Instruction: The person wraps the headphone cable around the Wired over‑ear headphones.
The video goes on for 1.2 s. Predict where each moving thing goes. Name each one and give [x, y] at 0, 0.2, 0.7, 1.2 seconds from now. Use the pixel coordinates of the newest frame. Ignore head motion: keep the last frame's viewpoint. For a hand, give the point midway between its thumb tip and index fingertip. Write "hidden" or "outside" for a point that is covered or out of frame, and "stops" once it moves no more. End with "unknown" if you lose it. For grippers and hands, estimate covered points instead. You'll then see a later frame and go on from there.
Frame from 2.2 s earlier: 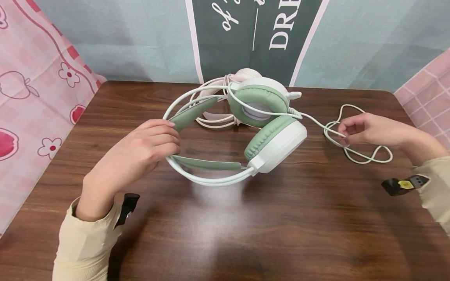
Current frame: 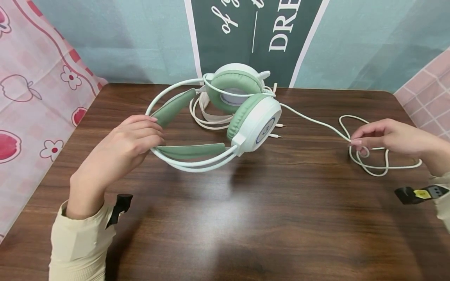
mint green over-ear headphones: [219, 119] [219, 116] [225, 110] [213, 108]
mint green headphone cable: [353, 143] [349, 145] [322, 155] [328, 151]
left hand: [159, 142] [162, 141] [168, 135] [156, 135]
right hand: [363, 145] [359, 148] [328, 158] [335, 153]

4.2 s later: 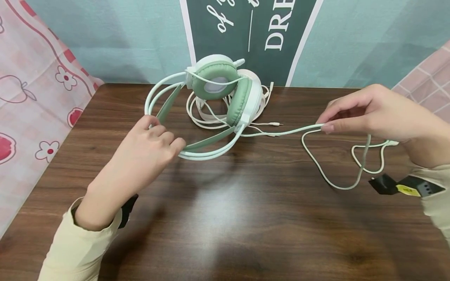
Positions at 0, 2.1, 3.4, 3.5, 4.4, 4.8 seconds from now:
mint green over-ear headphones: [210, 108] [243, 103] [265, 130] [265, 131] [278, 149] [281, 154]
mint green headphone cable: [323, 126] hidden [325, 95] [328, 94] [331, 84] [323, 77]
left hand: [168, 142] [203, 127] [208, 146] [209, 147] [216, 162] [220, 165]

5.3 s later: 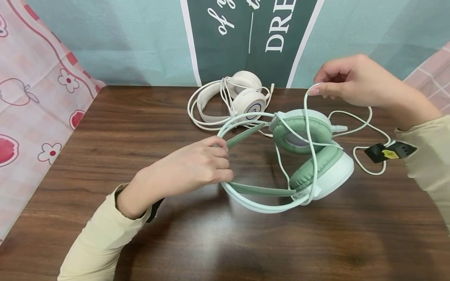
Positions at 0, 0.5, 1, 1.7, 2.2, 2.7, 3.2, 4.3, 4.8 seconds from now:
mint green over-ear headphones: [288, 159] [297, 172] [294, 168] [296, 168] [295, 164] [300, 163] [296, 150] [251, 117] [239, 107]
mint green headphone cable: [314, 87] [317, 87] [312, 86] [308, 87] [293, 82] [291, 95] [290, 96] [336, 113] [338, 124]
left hand: [223, 172] [228, 179] [228, 178] [227, 175] [227, 173] [229, 172] [222, 165] [190, 143] [182, 137]
right hand: [322, 91] [321, 92] [319, 89] [321, 87] [311, 84] [310, 99] [328, 105] [342, 117] [346, 128]

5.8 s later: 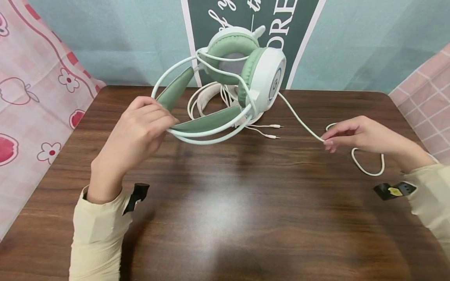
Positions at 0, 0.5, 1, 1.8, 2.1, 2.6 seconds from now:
mint green over-ear headphones: [225, 87] [227, 78] [228, 79] [228, 66] [224, 73] [220, 79]
mint green headphone cable: [326, 142] [313, 149] [311, 148] [310, 157] stops
left hand: [173, 122] [179, 118] [181, 119] [180, 113] [184, 113] [185, 121]
right hand: [334, 143] [321, 149] [319, 149] [316, 157] [319, 160] [321, 162]

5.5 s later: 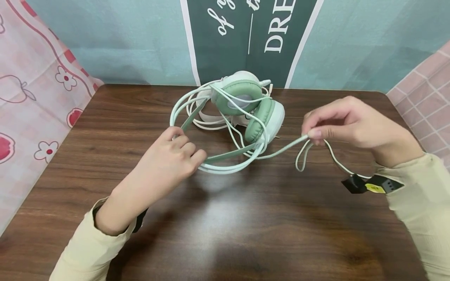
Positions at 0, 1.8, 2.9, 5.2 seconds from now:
mint green over-ear headphones: [231, 123] [251, 142] [268, 169] [279, 139]
mint green headphone cable: [308, 137] hidden [327, 104] hidden
left hand: [192, 153] [206, 170] [205, 187] [215, 164]

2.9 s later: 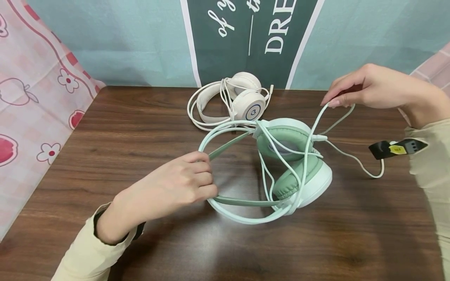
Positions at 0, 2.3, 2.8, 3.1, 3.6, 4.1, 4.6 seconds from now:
mint green over-ear headphones: [269, 170] [280, 140] [243, 116] [226, 113] [217, 109] [220, 107] [232, 103]
mint green headphone cable: [328, 105] hidden [330, 121] [334, 120] [333, 129] [327, 124] [310, 130]
left hand: [206, 187] [215, 165] [188, 146] [177, 142] [170, 139] [173, 140] [181, 139]

